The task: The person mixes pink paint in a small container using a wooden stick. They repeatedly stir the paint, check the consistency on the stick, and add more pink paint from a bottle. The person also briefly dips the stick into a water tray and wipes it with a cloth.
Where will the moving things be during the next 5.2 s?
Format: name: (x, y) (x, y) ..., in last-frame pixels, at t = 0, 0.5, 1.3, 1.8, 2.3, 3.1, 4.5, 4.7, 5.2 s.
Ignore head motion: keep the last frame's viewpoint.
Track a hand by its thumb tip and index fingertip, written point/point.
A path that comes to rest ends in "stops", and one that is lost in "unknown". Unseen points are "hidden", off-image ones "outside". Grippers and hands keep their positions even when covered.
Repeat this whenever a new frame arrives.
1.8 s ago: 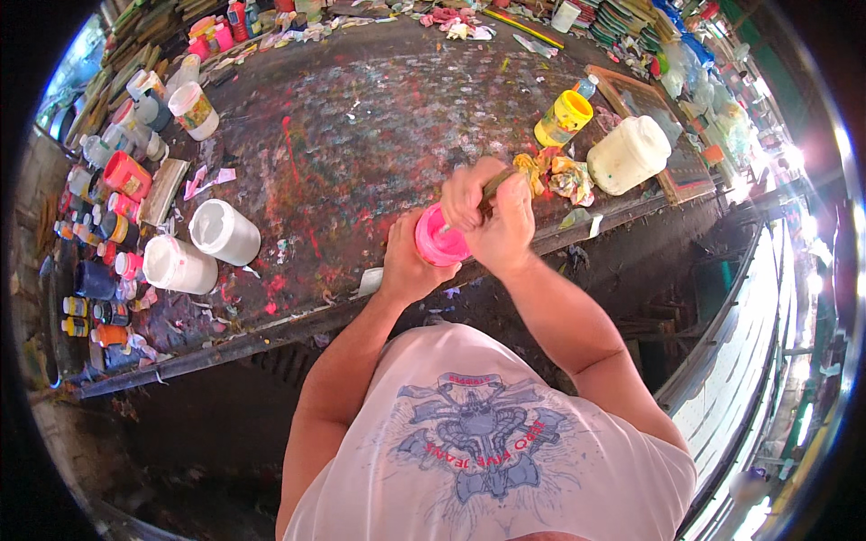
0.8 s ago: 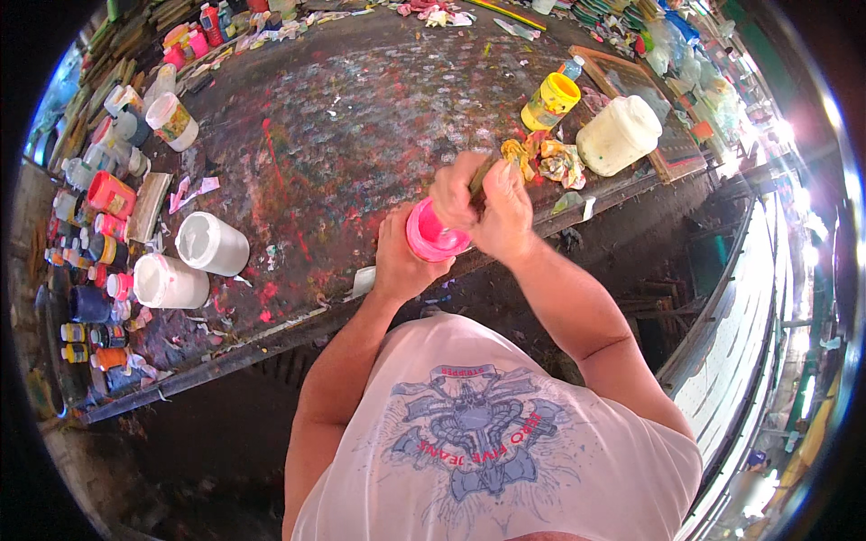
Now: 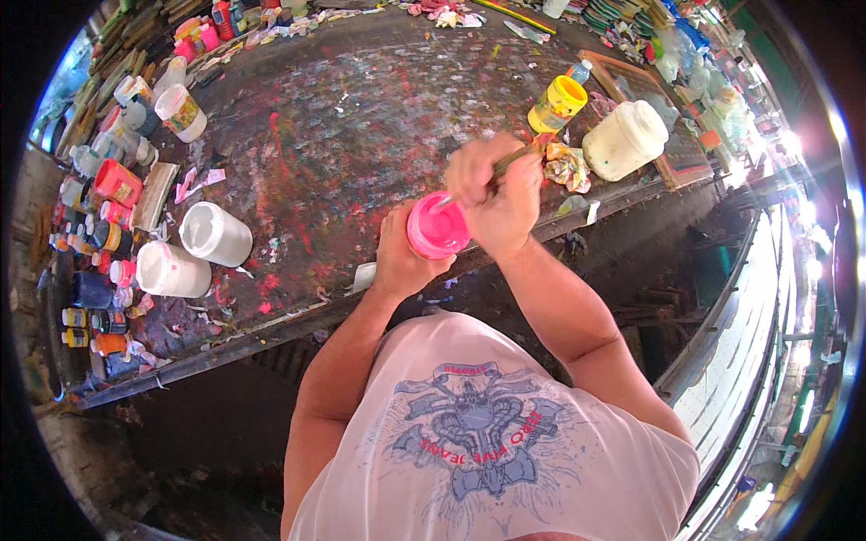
wooden stirring stick: (484, 179) (495, 170) (537, 169) (495, 175) (483, 193) (492, 172) (483, 189) (480, 185) (498, 173)
right hand: (543, 163)/(479, 182) (564, 146)/(502, 169) (638, 131)/(575, 136) (530, 150)/(482, 175) (522, 185)/(468, 207) (540, 161)/(479, 178) (531, 153)/(481, 200) (532, 171)/(466, 198) (551, 139)/(491, 186)

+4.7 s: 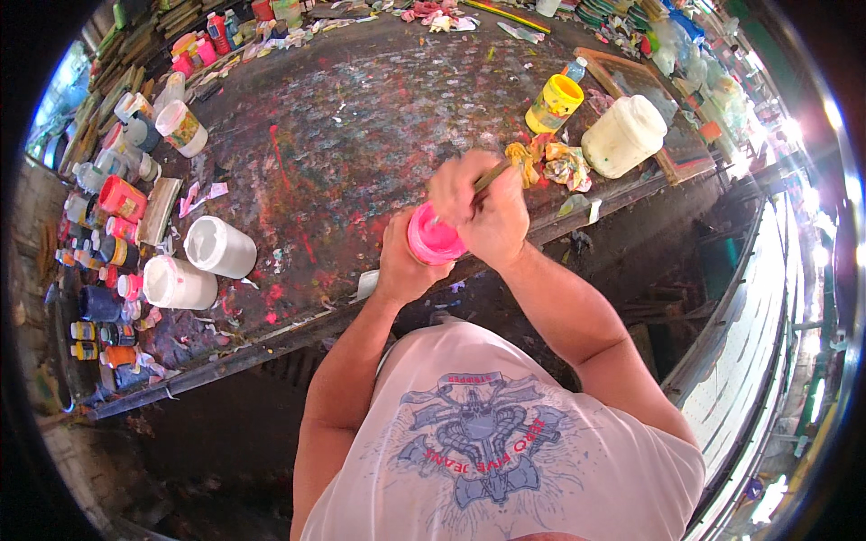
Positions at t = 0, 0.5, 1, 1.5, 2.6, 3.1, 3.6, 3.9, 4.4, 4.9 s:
wooden stirring stick: (474, 191) (492, 179) (472, 196) (470, 189) (524, 177) (487, 182) (476, 197) (478, 203) (496, 178) (475, 200)
right hand: (525, 174)/(462, 204) (541, 141)/(486, 191) (517, 160)/(465, 212) (475, 148)/(457, 187) (612, 106)/(566, 155) (521, 145)/(474, 185) (524, 164)/(470, 205) (541, 173)/(478, 207) (558, 147)/(492, 181) (523, 162)/(473, 206)

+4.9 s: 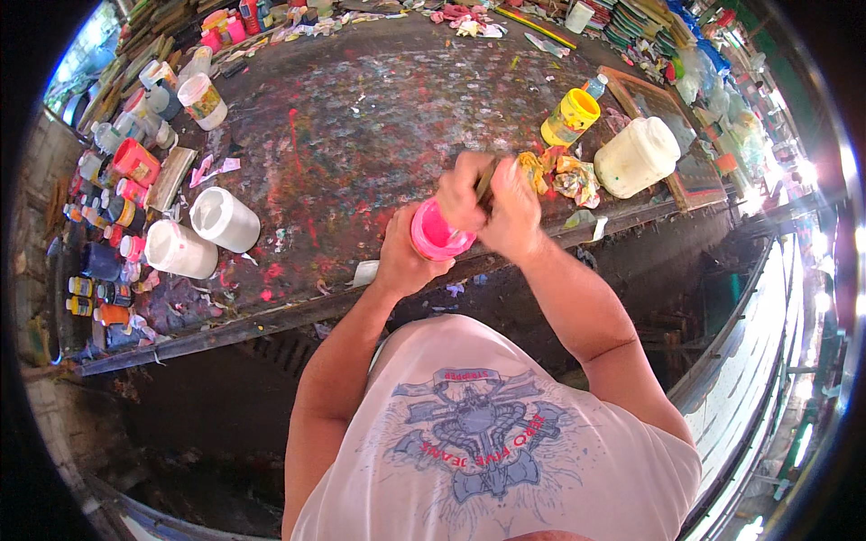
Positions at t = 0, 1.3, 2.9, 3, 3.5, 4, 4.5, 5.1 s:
open jar of pink paint: (440, 230) (443, 226) (439, 204) stops
wooden stirring stick: (476, 193) (488, 181) (497, 164) (497, 168) (507, 159) stops
small pink paint bottle: (135, 248) (135, 248) (135, 248) (135, 248) (135, 248) (144, 246) (149, 326) (263, 264)
white bottle cap: (126, 245) (126, 245) (126, 245) (126, 245) (126, 245) (137, 241) (141, 324) (258, 254)
left hand: (448, 257)/(431, 209) (450, 257)/(435, 207) (446, 246)/(411, 199) (415, 263)/(387, 225) (173, 270)/(141, 285) (161, 240)/(140, 253) (185, 321)/(166, 318) (312, 265)/(283, 249)
right hand: (528, 163)/(476, 203) (530, 153)/(480, 197) (531, 121)/(511, 152) (531, 125)/(511, 148) (635, 149)/(654, 126) (617, 267)/(618, 230) (360, 274)/(357, 261) (383, 290)/(373, 284)

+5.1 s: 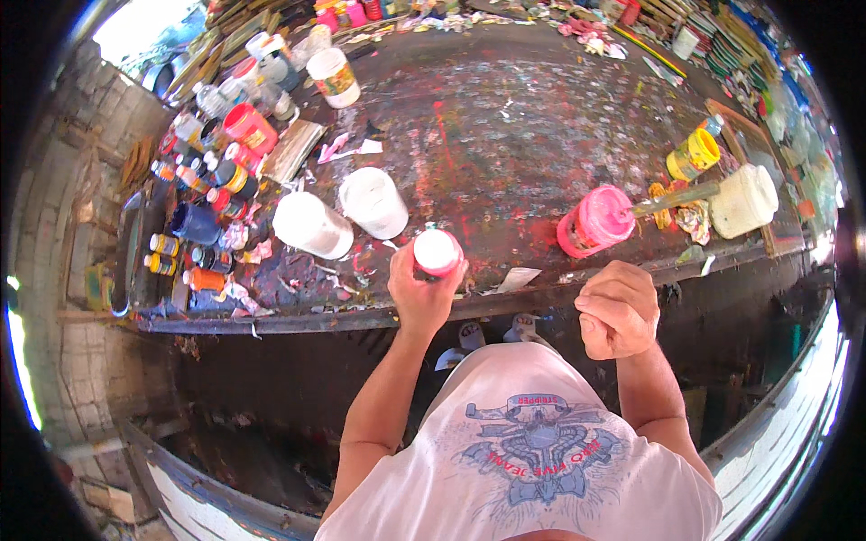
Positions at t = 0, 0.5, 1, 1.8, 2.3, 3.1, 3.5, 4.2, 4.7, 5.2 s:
small pink paint bottle: (436, 260) (491, 239) (495, 263) (515, 265) (554, 225) (582, 199) (584, 195) (585, 193) (583, 193) (573, 198)
white bottle cap: (434, 249) (490, 227) (512, 254) (550, 257) (699, 273) (706, 257) (704, 253) (703, 251) (699, 252) (682, 262)
left hand: (465, 264)/(437, 244) (507, 248)/(487, 225) (509, 271)/(489, 239) (520, 279)/(507, 239) (536, 238)/(539, 196) (537, 213)/(568, 169) (535, 210)/(571, 165) (544, 206)/(583, 163) (544, 208)/(584, 165) (563, 227)/(563, 177)
right hand: (576, 305)/(579, 299) (600, 314)/(603, 310) (507, 269)/(520, 243) (545, 276)/(541, 233) (688, 286)/(702, 251) (694, 270)/(706, 238) (693, 265)/(704, 234) (692, 264)/(702, 233) (691, 265)/(700, 234) (666, 279)/(681, 246)

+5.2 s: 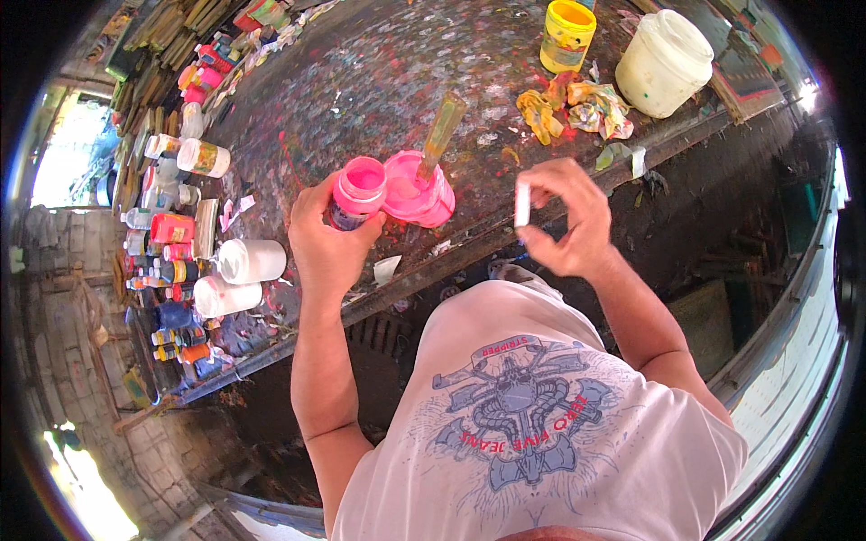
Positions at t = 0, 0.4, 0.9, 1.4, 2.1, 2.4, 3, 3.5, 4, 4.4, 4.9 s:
open jar of pink paint: (419, 189) (419, 189) (419, 189) (419, 189) (419, 189) (419, 189) (419, 189) (419, 189) (419, 188) (420, 219) (435, 218)
wooden stirring stick: (438, 134) (438, 134) (438, 134) (438, 134) (438, 134) (438, 134) (438, 134) (435, 143) (403, 152) (383, 201) (401, 183)
small pink paint bottle: (356, 193) (347, 237) (353, 285) (325, 308) (203, 303) (209, 289) (188, 306) stops
white bottle cap: (522, 204) (374, 232) (358, 278) (322, 292) (193, 303) (200, 289) (179, 307) stops
left hand: (376, 218)/(347, 173) (375, 252)/(339, 210) (368, 290)/(335, 262) (344, 305)/(301, 295) (212, 295)/(200, 303) (218, 282)/(207, 297) (203, 357)/(200, 356) (421, 245)/(362, 208) (460, 205)/(405, 168) (458, 235)/(417, 191) (463, 234)/(424, 188)
right hand: (523, 227)/(522, 179) (401, 246)/(363, 212) (375, 285)/(341, 269) (322, 328)/(306, 278) (316, 322)/(295, 311) (347, 314)/(326, 305) (492, 253)/(483, 231) (453, 107)/(425, 91) (407, 110)/(391, 150) (383, 176)/(376, 208) (405, 155)/(393, 185)

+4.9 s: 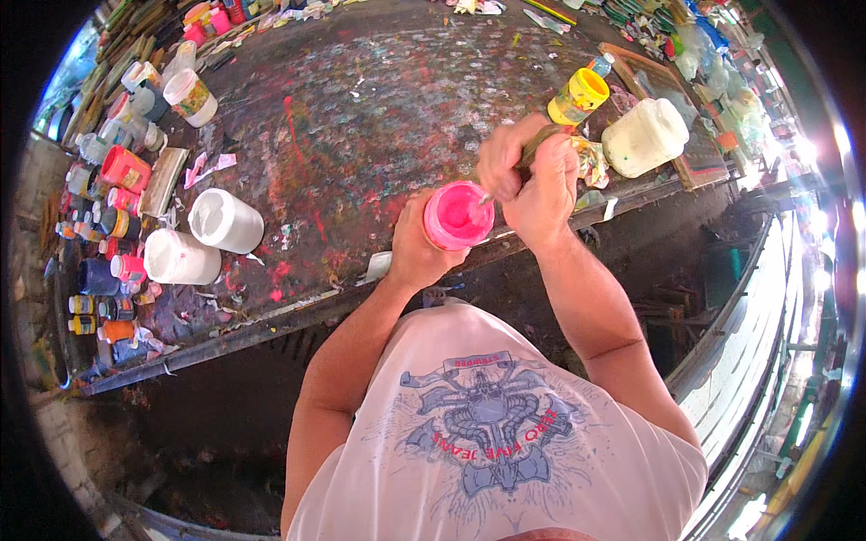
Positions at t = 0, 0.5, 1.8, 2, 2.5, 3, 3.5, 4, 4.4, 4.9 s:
wooden stirring stick: (517, 165) (504, 172) (510, 170) (517, 163) (510, 174) (521, 159) (503, 178) (515, 164) (505, 180) (525, 161)
right hand: (563, 142)/(505, 164) (559, 155)/(499, 173) (566, 156)/(502, 180) (567, 148)/(510, 181) (566, 155)/(506, 179) (571, 141)/(513, 169) (549, 150)/(498, 188) (556, 150)/(504, 176) (568, 155)/(509, 186) (577, 147)/(515, 175)

